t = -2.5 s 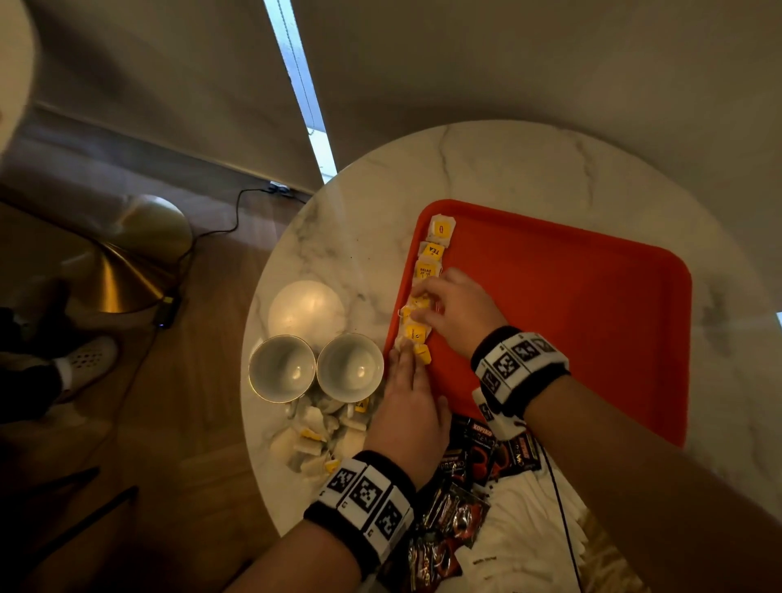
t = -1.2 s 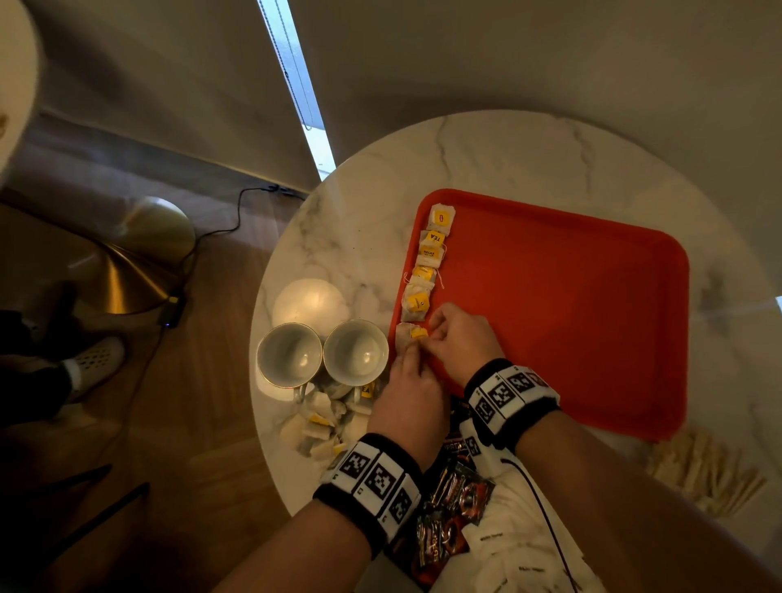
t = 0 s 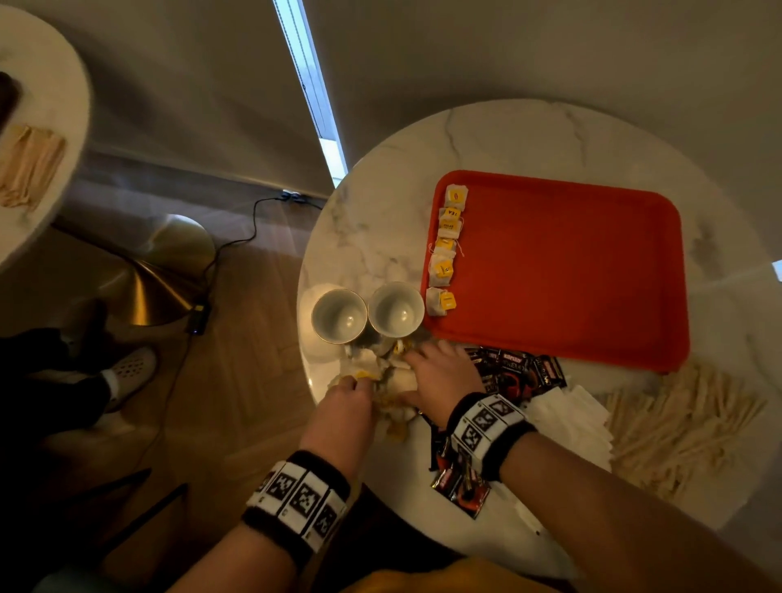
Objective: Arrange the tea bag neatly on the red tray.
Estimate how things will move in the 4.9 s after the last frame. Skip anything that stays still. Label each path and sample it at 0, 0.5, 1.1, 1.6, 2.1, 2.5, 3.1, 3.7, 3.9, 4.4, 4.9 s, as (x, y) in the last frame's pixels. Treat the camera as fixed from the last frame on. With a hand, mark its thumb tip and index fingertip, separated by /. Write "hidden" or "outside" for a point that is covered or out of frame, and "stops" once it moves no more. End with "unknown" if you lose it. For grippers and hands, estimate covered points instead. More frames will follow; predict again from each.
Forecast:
plain white tea bag: hidden (444, 373) (493, 330) (514, 313) (530, 254) (483, 201) (473, 193) stops
plain white tea bag: hidden hidden hidden (489, 306) (465, 271) (454, 245) (455, 241) (448, 245) (456, 240) (476, 217) (481, 219)
tea bag with yellow tag: hidden hidden hidden hidden (441, 271) (430, 246) (432, 243) (425, 242) (428, 243) (443, 239) (444, 241)
left hand: (374, 395)/(374, 376) (409, 367)/(411, 354) (469, 294)/(482, 297) (481, 286)/(490, 285) (462, 258)/(462, 255) (447, 230)/(446, 229) (451, 227)/(452, 228) (432, 243)/(446, 228) (444, 238)/(439, 217) (467, 221)/(465, 215) (470, 224)/(466, 228)
right hand: (395, 389)/(398, 352) (437, 385)/(439, 363) (501, 337)/(509, 297) (528, 296)/(525, 284) (545, 245)/(538, 237) (493, 196)/(491, 192) (467, 194)/(468, 177) (448, 217)/(451, 206) (447, 211)/(453, 205) (474, 212)/(472, 206) (488, 212)/(483, 205)

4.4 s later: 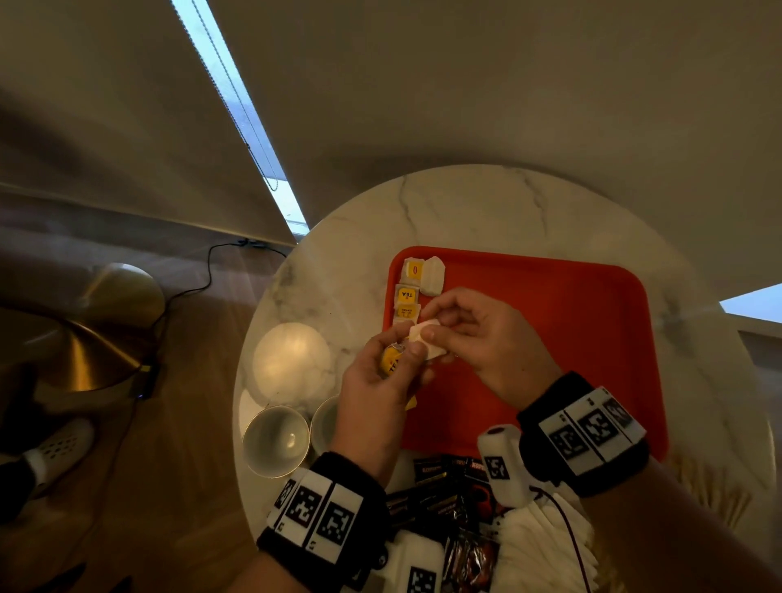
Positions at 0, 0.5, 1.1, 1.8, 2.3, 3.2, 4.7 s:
plain white tea bag: (428, 337) (435, 337) (429, 293) stops
tea bag with yellow tag: (392, 359) (394, 360) (409, 358) (440, 317) (426, 308) stops
left hand: (418, 342)/(417, 328) (422, 343)/(419, 343) (408, 349)/(411, 343) (406, 348)/(420, 347) (422, 414)/(433, 416) (311, 546)/(317, 545) (441, 453)/(461, 440)
right hand: (426, 330)/(424, 321) (443, 323)/(437, 315) (431, 283)/(439, 273) (453, 308)/(448, 305) (436, 330)/(445, 326) (360, 530)/(346, 510) (461, 475)/(455, 436)

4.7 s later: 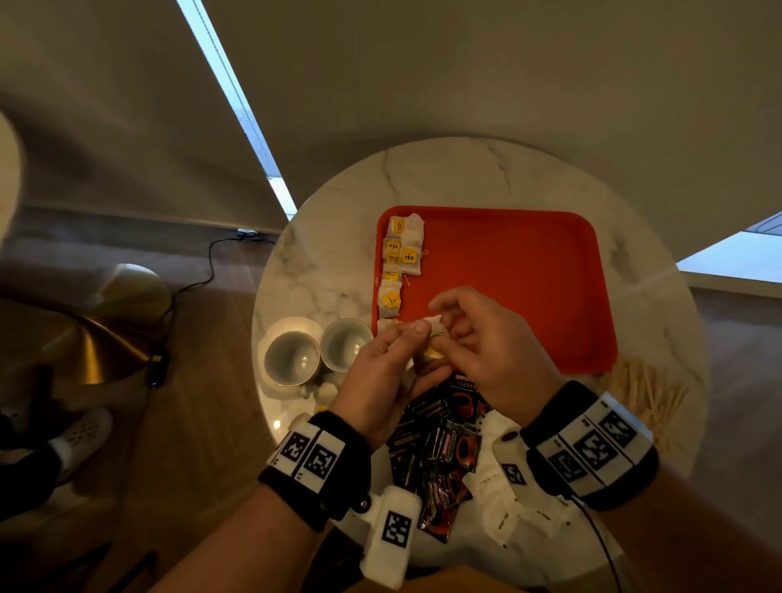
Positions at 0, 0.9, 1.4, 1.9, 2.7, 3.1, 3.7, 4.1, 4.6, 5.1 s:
tea bag with yellow tag: hidden (448, 321) (422, 271) (411, 275) (411, 269) stops
tea bag with yellow tag: hidden (409, 342) (382, 314) (388, 295) (435, 272) (417, 281) stops
tea bag with yellow tag: hidden hidden hidden (398, 309) (413, 325) (391, 310) (390, 312) (408, 307) (411, 296) (411, 302)
left hand: (420, 325)/(437, 326) (434, 328)/(439, 324) (400, 294)/(408, 297) (387, 290)/(404, 286) (410, 312)/(417, 306) (381, 293)/(398, 292) (380, 297)/(399, 296) (402, 298)/(408, 282) (398, 282)/(398, 279) (405, 286)/(402, 281)
right hand: (434, 334)/(428, 306) (445, 318)/(449, 290) (423, 268)/(423, 260) (415, 273)/(424, 259) (447, 261)/(446, 263) (428, 275)/(427, 274) (413, 280)/(424, 277) (405, 322)/(388, 296) (419, 320)/(408, 310) (431, 319)/(417, 311)

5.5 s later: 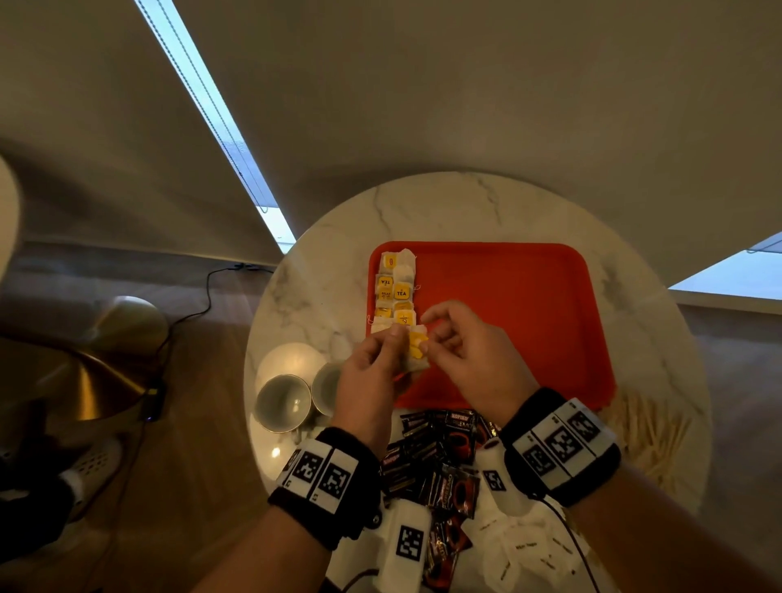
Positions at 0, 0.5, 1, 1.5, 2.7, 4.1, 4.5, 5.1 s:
tea bag with yellow tag: (415, 346) (423, 346) (404, 333) stops
plain white tea bag: hidden hidden hidden hidden hidden hidden (416, 380) (430, 347)
bunch of tea bags: hidden (315, 457) (315, 457) (315, 457) (315, 457) (390, 431) (407, 405) (409, 392)
left hand: (400, 330)/(408, 332) (414, 361)/(409, 354) (412, 375)/(402, 367) (415, 367)/(396, 358) (407, 419)/(410, 429) (381, 423)/(393, 418) (401, 377)/(427, 375) (398, 363)/(414, 362)
right hand: (425, 340)/(421, 321) (426, 345)/(427, 343) (405, 330)/(414, 326) (406, 335)/(412, 323) (404, 392)/(409, 387) (387, 445)/(382, 428) (415, 397)/(426, 358) (443, 341)/(437, 336)

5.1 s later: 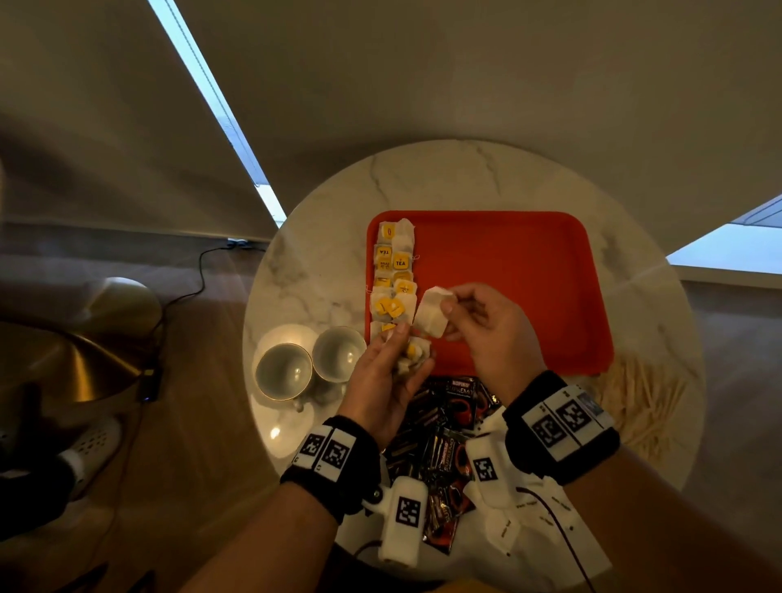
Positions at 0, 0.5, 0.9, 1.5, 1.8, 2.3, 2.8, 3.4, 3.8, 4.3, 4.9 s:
plain white tea bag: (433, 311) (406, 324) (405, 327) (405, 322) (406, 319) stops
tea bag with yellow tag: hidden hidden hidden (413, 328) (408, 326) (430, 312) (408, 336) (407, 332) stops
tea bag with yellow tag: hidden (365, 342) (368, 340) (387, 317) (378, 317) (354, 309) (333, 316) (375, 314) (412, 294) (380, 339) (375, 335)
bunch of tea bags: (412, 356) (363, 356) (371, 358) (385, 339) (378, 337) (358, 329) (335, 337) (373, 337) (372, 332) (331, 329) (328, 331)
left hand: (401, 327)/(416, 327) (352, 323)/(366, 329) (347, 322)/(378, 327) (385, 319)/(395, 314) (379, 317)/(388, 313) (354, 309)/(362, 304) (331, 316)/(341, 313) (374, 317)/(379, 317) (373, 323)/(380, 321) (326, 316)/(331, 314) (325, 318)/(333, 319)
right hand: (446, 303)/(440, 298) (404, 322)/(411, 313) (406, 316)/(421, 303) (412, 314)/(417, 314) (420, 317)/(416, 303) (429, 309)/(428, 311) (414, 324)/(418, 320) (388, 313)/(388, 316) (430, 292)/(427, 295) (388, 331)/(389, 334) (373, 332)/(375, 321)

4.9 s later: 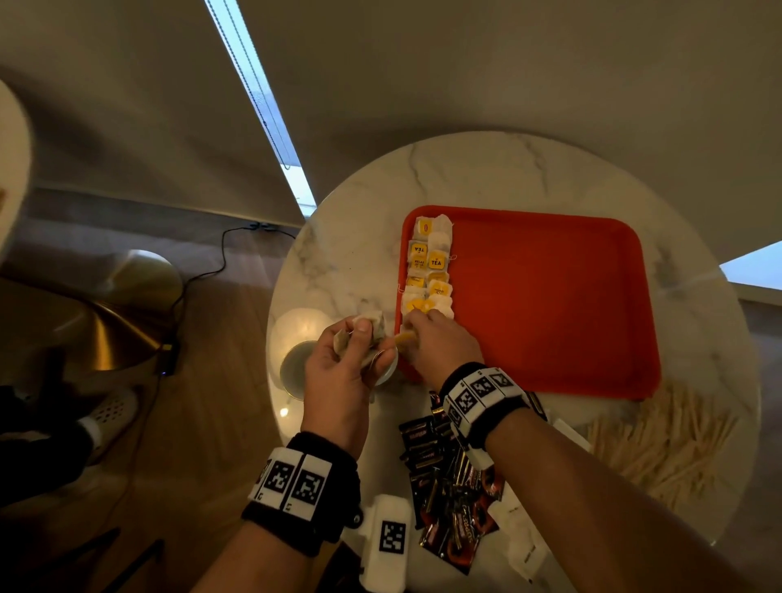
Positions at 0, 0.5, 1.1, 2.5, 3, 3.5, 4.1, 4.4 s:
bunch of tea bags: (362, 334) (363, 337) (359, 341) (429, 332) (427, 342) (424, 363) (427, 355) (429, 345)
left hand: (361, 321)/(367, 320) (357, 324)/(364, 324) (357, 325)/(364, 325) (429, 325)/(432, 321) (438, 330)/(430, 328) (405, 343)/(422, 323) (413, 333)/(440, 325) (427, 341)/(446, 337)
right hand: (404, 335)/(406, 323) (410, 318)/(409, 316) (410, 314)/(408, 312) (454, 325)/(450, 300) (454, 350)/(436, 329) (450, 349)/(451, 349) (439, 368)/(425, 342) (436, 367)/(444, 351)

